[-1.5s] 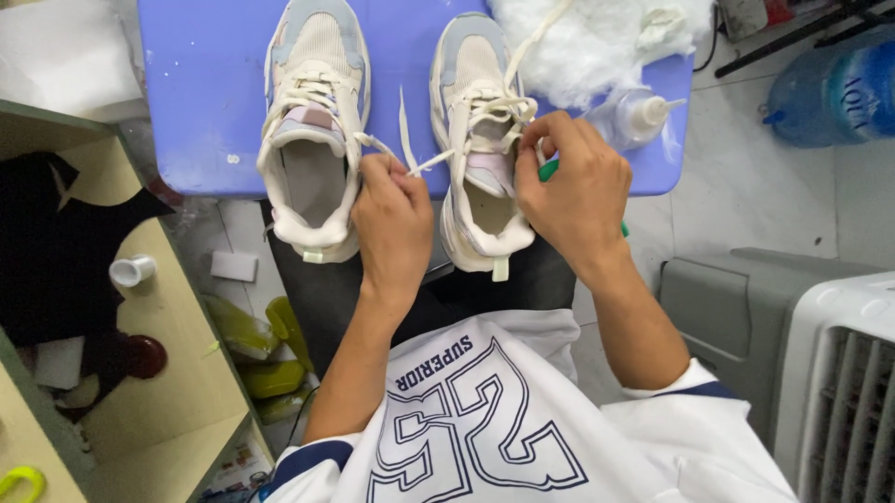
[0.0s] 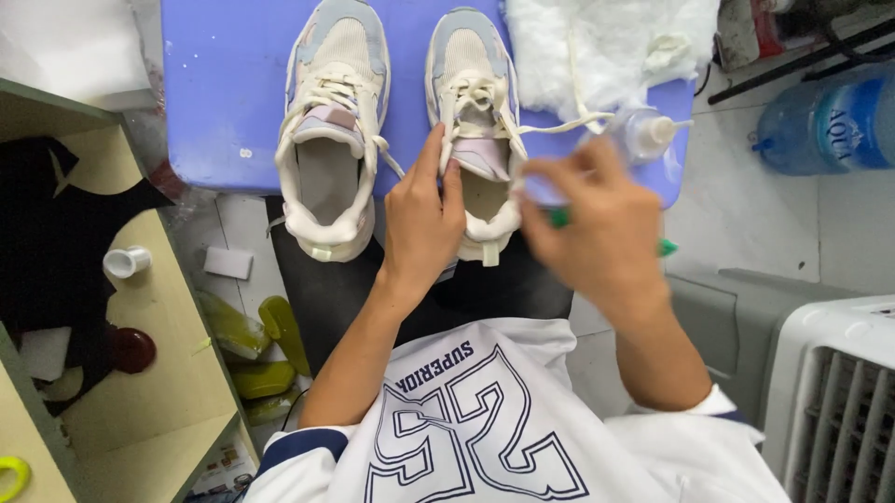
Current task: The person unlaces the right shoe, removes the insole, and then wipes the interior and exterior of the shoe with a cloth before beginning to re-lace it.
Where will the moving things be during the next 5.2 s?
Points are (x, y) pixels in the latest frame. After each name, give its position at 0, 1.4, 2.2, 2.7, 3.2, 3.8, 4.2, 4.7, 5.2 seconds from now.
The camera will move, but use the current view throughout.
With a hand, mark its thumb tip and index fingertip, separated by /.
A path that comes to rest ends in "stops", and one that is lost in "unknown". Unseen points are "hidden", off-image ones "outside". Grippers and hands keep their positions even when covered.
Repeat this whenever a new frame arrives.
cream and pale blue sneaker: (475, 133) (482, 116) (482, 116) (476, 126) (483, 141) (493, 163) (488, 165) (490, 168) (495, 166)
green and grey insole: (594, 228) (522, 332) (463, 280) (632, 287) (594, 265) (611, 210) (622, 173) (605, 161) hidden
left hand: (453, 166)/(440, 125) (312, 339)/(439, 185) (481, 272)/(473, 275) (465, 151)/(472, 104) (528, 209)/(507, 154) (505, 206)/(486, 133) (494, 213)/(478, 136) (493, 215)/(495, 135) (492, 215)/(491, 140)
right hand: (521, 189)/(525, 168) (749, 467)/(699, 394) (478, 312)/(507, 261) (588, 252)/(586, 248) (556, 194)/(579, 208) (572, 157)/(573, 171) (549, 178)/(547, 180) (513, 175)/(523, 182) (531, 188)/(536, 190)

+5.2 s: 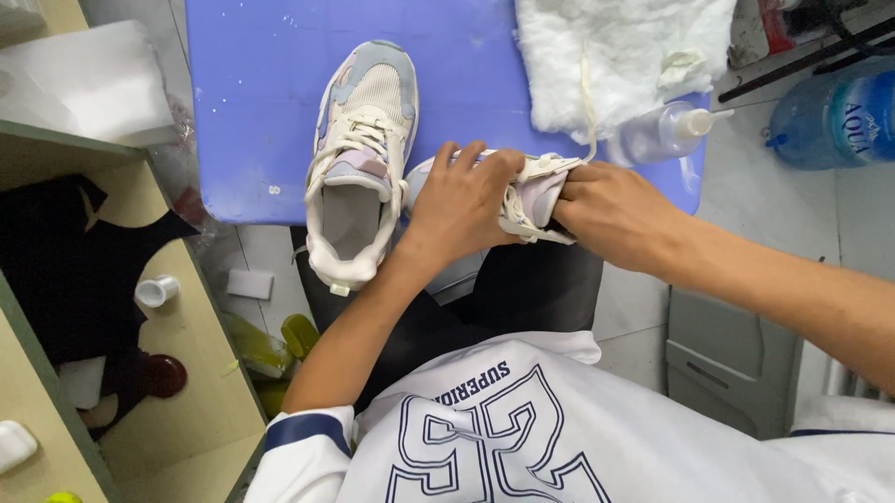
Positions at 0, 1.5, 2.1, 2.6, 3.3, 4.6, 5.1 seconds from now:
cream and pale blue sneaker: (524, 193) (530, 198) (525, 194) (518, 195) (521, 192) (520, 183) (508, 174)
green and grey insole: hidden (598, 202) (606, 198) (599, 215) (583, 222) (592, 220) (535, 208)
left hand: (521, 239)/(521, 169) (616, 240)/(620, 226) (583, 224)/(605, 217) (571, 223)/(573, 233) (581, 227)/(569, 207) (575, 225)/(620, 164) (494, 228)/(516, 233)
right hand: (561, 214)/(566, 215) (637, 217)/(655, 193) (639, 219)/(629, 187) (625, 241)/(615, 197) (621, 241)/(608, 196) (608, 251)/(638, 190) (561, 242)/(563, 239)

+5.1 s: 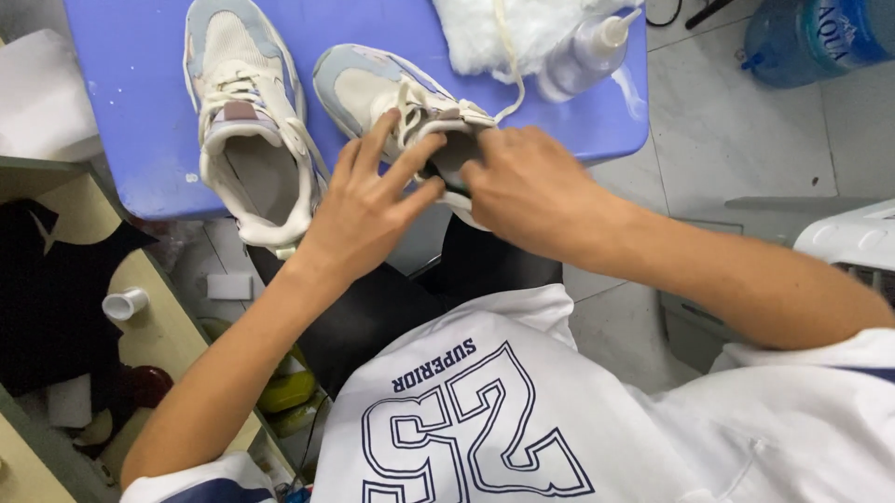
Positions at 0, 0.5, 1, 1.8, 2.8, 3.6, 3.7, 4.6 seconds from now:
cream and pale blue sneaker: (413, 123) (401, 131) (453, 96) (442, 129) (446, 141) (439, 143) (434, 140) (419, 153)
green and grey insole: (454, 156) (449, 157) (463, 117) (411, 160) hidden hidden hidden (406, 191)
left hand: (405, 182)/(428, 184) (429, 186)/(433, 187) (418, 135)/(434, 126) (417, 218)/(365, 162) (405, 227)/(374, 167) (408, 235)/(374, 163) (408, 230)/(373, 159) (425, 243)/(354, 193)
right hand: (487, 188)/(490, 185) (473, 172)/(479, 176) (443, 149)/(469, 165) (429, 228)/(372, 196) (434, 251)/(394, 220) (430, 252)/(391, 223) (431, 250)/(389, 227) (456, 176)/(452, 108)

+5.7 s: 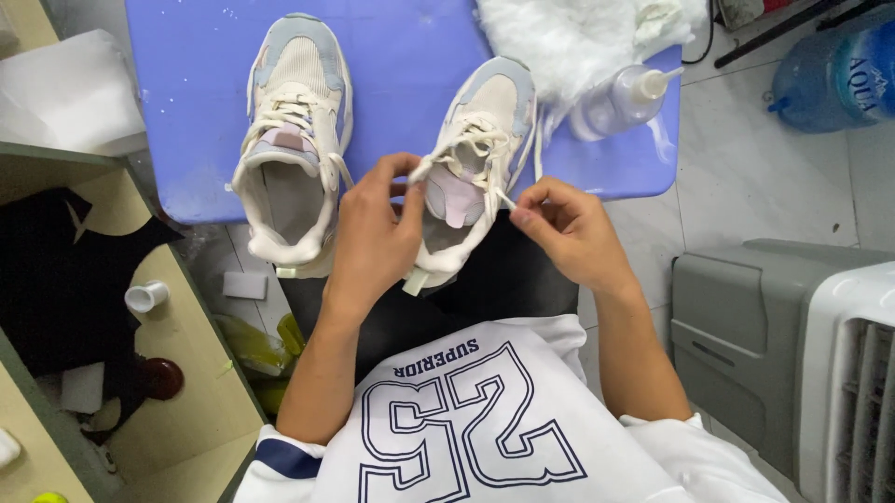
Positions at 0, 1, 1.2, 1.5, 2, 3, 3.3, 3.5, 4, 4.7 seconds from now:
cream and pale blue sneaker: (473, 168) (461, 156) (461, 157) (458, 158) stops
cream shoelace: (480, 151) (458, 140) (461, 133) (460, 132) (443, 128) (439, 139) (435, 143) (439, 136) (437, 144) (450, 138)
left hand: (420, 187)/(424, 162) (379, 178)/(387, 183) (402, 188)/(406, 159) (414, 165)/(421, 152) (422, 170)/(424, 152) (410, 155)/(417, 169) (403, 152)/(415, 168) (415, 184)/(421, 161) (409, 167)/(418, 179) (402, 169)/(409, 183)
right hand: (514, 210)/(516, 214) (489, 187)/(471, 161) (478, 190)/(460, 166) (435, 211)/(453, 169) (446, 162)/(451, 161) (455, 153)/(451, 153) (456, 149)/(449, 145) (455, 180)/(448, 161) (446, 164)/(453, 168) (471, 190)/(472, 139)

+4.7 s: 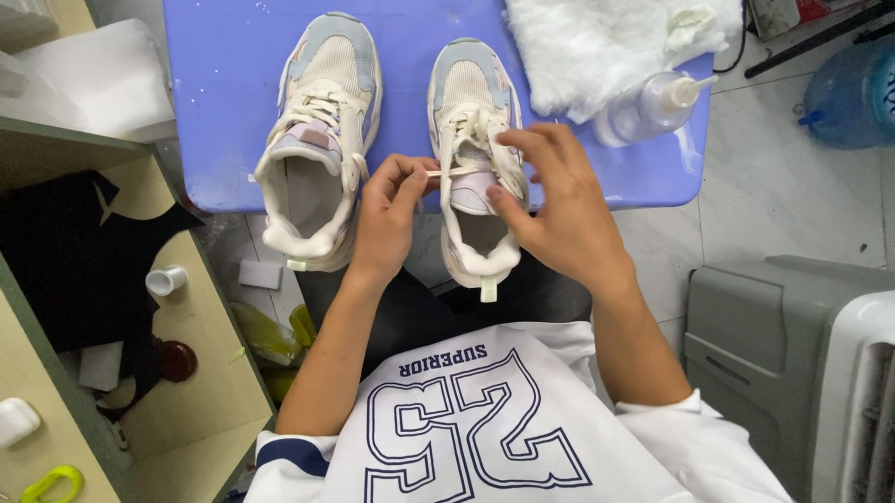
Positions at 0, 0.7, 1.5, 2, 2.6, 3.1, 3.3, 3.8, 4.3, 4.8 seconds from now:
cream and pale blue sneaker: (477, 161) (479, 164) (478, 169) (475, 141) (477, 164) (485, 176) (491, 182) (493, 205) (497, 205) (503, 206)
cream shoelace: (475, 140) (478, 155) (482, 139) (482, 139) (480, 171) (477, 177) (461, 195) (475, 195) (484, 193) (491, 192)
left hand: (425, 168)/(432, 182) (439, 186)/(422, 208) (479, 181)/(493, 147) (472, 201)/(489, 188) (465, 229)/(478, 218) (440, 225)/(469, 249) (472, 233)/(456, 206) (461, 213)/(461, 162) (478, 209)/(463, 154) (480, 206)/(463, 159)
right hand: (493, 193)/(497, 141) (558, 187)/(561, 203) (512, 216)/(532, 159) (515, 206)/(537, 174) (518, 167)/(527, 147) (477, 205)/(482, 214) (478, 191)/(483, 196) (470, 183)/(465, 186) (495, 196)/(470, 160) (489, 205)/(469, 169)

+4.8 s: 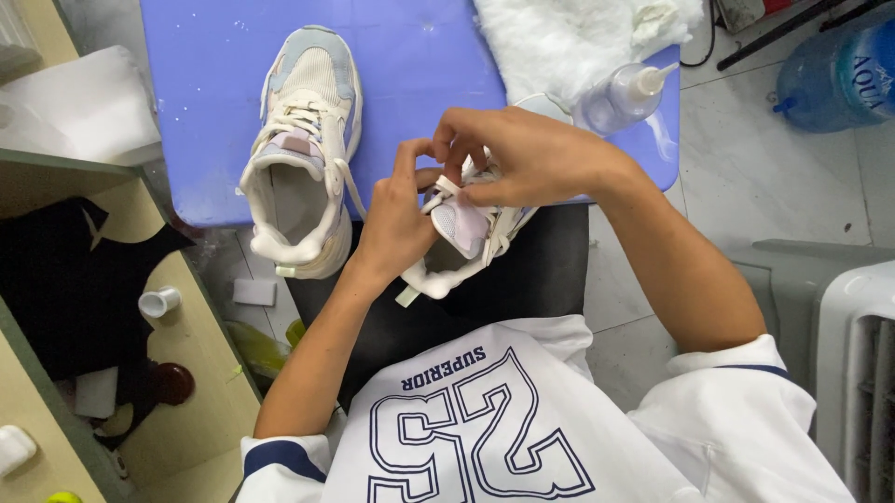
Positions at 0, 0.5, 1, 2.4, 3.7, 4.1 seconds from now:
cream and pale blue sneaker: (482, 198) (480, 192) (480, 179) (463, 160) (452, 156) (435, 153)
cream shoelace: (468, 184) (464, 177) (477, 172) (468, 181) (452, 162) (436, 157)
left hand: (461, 201)/(441, 155) (461, 197)/(436, 156) (451, 204)/(430, 173) (446, 203)/(425, 155) (442, 194)/(411, 203) (412, 182)/(384, 191)
right hand: (467, 198)/(446, 164) (443, 158)/(444, 137) (497, 224)/(505, 198) (525, 219)/(535, 206) (497, 204)/(491, 173) (527, 209)/(526, 212)

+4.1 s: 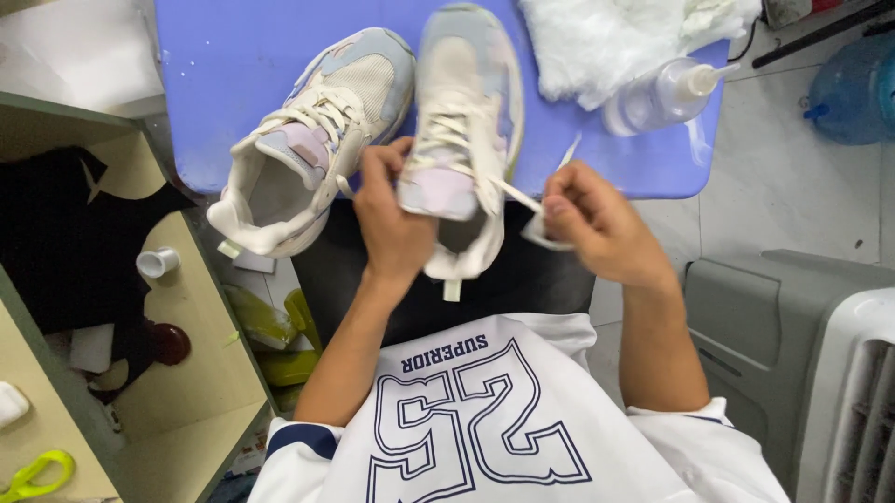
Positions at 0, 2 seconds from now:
cream shoelace: (459, 142) (445, 101)
right hand: (549, 207)/(547, 210) (490, 151)/(482, 135)

